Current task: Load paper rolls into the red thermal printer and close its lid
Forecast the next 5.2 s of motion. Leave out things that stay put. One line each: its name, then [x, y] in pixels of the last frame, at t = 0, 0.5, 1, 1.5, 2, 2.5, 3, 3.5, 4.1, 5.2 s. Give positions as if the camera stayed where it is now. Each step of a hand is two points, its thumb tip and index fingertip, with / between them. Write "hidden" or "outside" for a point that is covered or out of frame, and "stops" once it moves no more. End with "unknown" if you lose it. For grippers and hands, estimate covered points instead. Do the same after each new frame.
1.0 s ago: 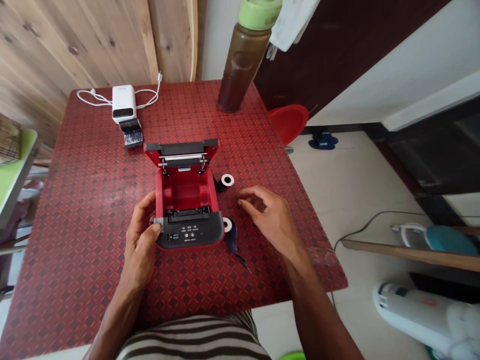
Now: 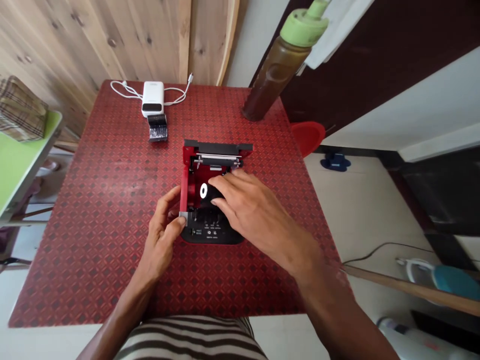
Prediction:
left hand: [184, 214]/[183, 187] [184, 213]/[183, 188] [184, 213]/[183, 188] [183, 213]/[181, 188] [185, 214]/[183, 188] [176, 137]/[191, 140] [194, 198]/[187, 177] [194, 198]/[187, 177] [184, 212]/[183, 186] [192, 210]/[186, 186]
right hand: [217, 196]/[209, 196] [210, 192]/[201, 192] [210, 198]/[199, 207] [217, 204]/[209, 220] [214, 200]/[213, 215] [230, 216]/[219, 222] [227, 219]/[219, 219] [225, 223]/[215, 214] [219, 242]/[233, 217] [245, 202]/[235, 185]

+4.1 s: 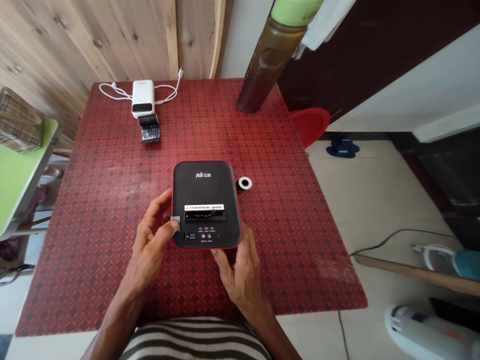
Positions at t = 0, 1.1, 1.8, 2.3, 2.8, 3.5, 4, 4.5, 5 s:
black paper roll with wide core: [244, 184] [244, 184] [244, 184] [244, 184] [244, 184] [244, 184] [247, 183] [267, 230] [203, 193]
black paper roll with narrow core: hidden [200, 192] [197, 191] [197, 189] [277, 218] [244, 240] stops
right hand: [216, 244]/[229, 218] [236, 204]/[224, 186] [200, 186]/[201, 193] [203, 186]/[198, 187] [265, 224]/[267, 217] [264, 231]/[254, 217] [237, 189]/[242, 184] [268, 243]/[248, 212] [211, 194]/[202, 196]

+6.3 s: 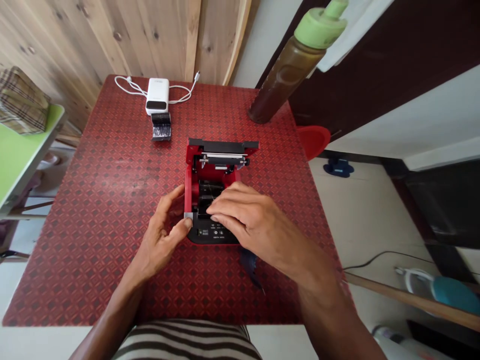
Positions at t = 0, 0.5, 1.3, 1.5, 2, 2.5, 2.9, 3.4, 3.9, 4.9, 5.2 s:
black paper roll with wide core: [211, 193] [215, 196] hidden hidden hidden hidden [214, 198] [211, 197] [208, 197] [304, 183] [253, 195]
left hand: [193, 215]/[189, 186] [181, 158]/[182, 137] [198, 201]/[189, 178] [199, 200]/[191, 177] [189, 212]/[187, 190] [193, 215]/[193, 194] [192, 214]/[192, 192] [192, 217]/[189, 191] stops
right hand: [211, 212]/[204, 222] [227, 222]/[214, 223] [227, 221]/[215, 214] [226, 221]/[216, 206] [246, 233]/[255, 204] [245, 238]/[255, 209] [245, 240]/[263, 210] [222, 198]/[210, 200] [212, 184]/[202, 183] [299, 182]/[311, 179] [243, 198]/[251, 192]

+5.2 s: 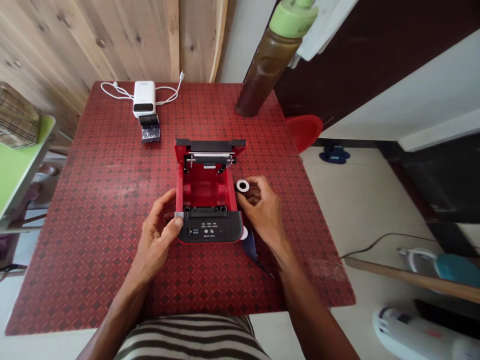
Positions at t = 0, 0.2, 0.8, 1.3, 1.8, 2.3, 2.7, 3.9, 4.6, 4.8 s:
black paper roll with narrow core: [245, 236] [245, 236] [244, 235] [264, 227] [204, 194] [203, 191] [201, 192] [205, 196] hidden hidden
left hand: [183, 213]/[179, 190] [182, 213]/[178, 190] [181, 213]/[178, 191] [181, 212]/[179, 190] [184, 213]/[181, 192] [183, 213]/[180, 191] [184, 212]/[180, 191] [177, 145]/[185, 138] [191, 199]/[181, 174] [192, 199]/[185, 174]
right hand: [234, 192]/[242, 186] [233, 190]/[239, 184] [249, 236]/[241, 224] [257, 234]/[250, 220] [212, 199]/[201, 199] [207, 186]/[198, 191] [207, 206]/[202, 212] [225, 221]/[216, 222] [229, 222]/[217, 224] [228, 220]/[214, 217]

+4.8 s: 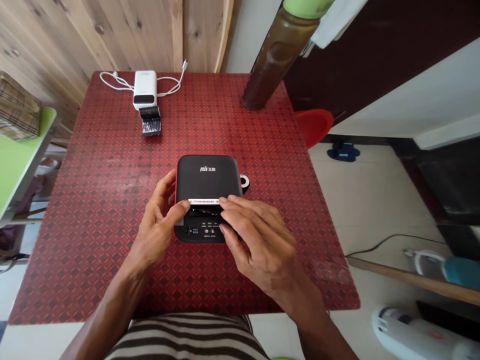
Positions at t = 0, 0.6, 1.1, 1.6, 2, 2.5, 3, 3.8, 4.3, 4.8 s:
black paper roll with wide core: [244, 183] [244, 183] [244, 183] [244, 183] [244, 183] [244, 183] [244, 183] [244, 183] [245, 185] [300, 178]
black paper roll with narrow core: hidden hidden hidden [205, 196] [205, 196] [200, 189] [252, 201] [246, 233] stops
left hand: [191, 198]/[185, 170] [177, 209]/[177, 185] [180, 210]/[179, 185] [183, 207]/[179, 185] [179, 210]/[177, 186] [182, 208]/[178, 186] [180, 210]/[178, 187] stops
right hand: [228, 220]/[214, 217] [246, 232]/[246, 213] [241, 236]/[239, 219] [240, 236]/[240, 220] [238, 205]/[226, 199] [201, 184]/[197, 189] [243, 208]/[240, 198] [253, 242]/[241, 218] [239, 193]/[236, 183] [273, 192]/[277, 174]

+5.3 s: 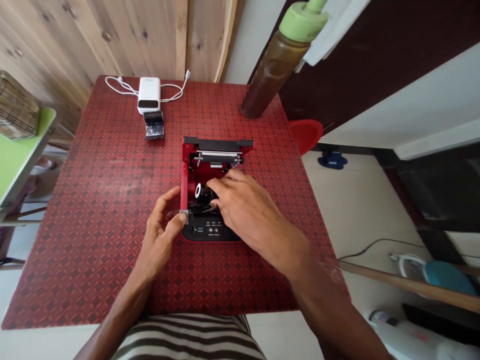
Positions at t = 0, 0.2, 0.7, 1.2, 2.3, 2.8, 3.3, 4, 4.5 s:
left hand: [186, 209]/[183, 189] [187, 210]/[184, 189] [186, 209]/[184, 190] [175, 195]/[175, 180] [191, 129]/[204, 145] [197, 189]/[188, 161] [196, 196]/[188, 168] [183, 211]/[182, 187] [186, 210]/[184, 185]
right hand: [220, 193]/[208, 199] [215, 191]/[207, 196] [218, 188]/[204, 192] [213, 210]/[207, 217] [230, 201]/[222, 210] [229, 223]/[212, 224] [239, 214]/[224, 201] [242, 225]/[243, 203] [237, 229]/[247, 206]

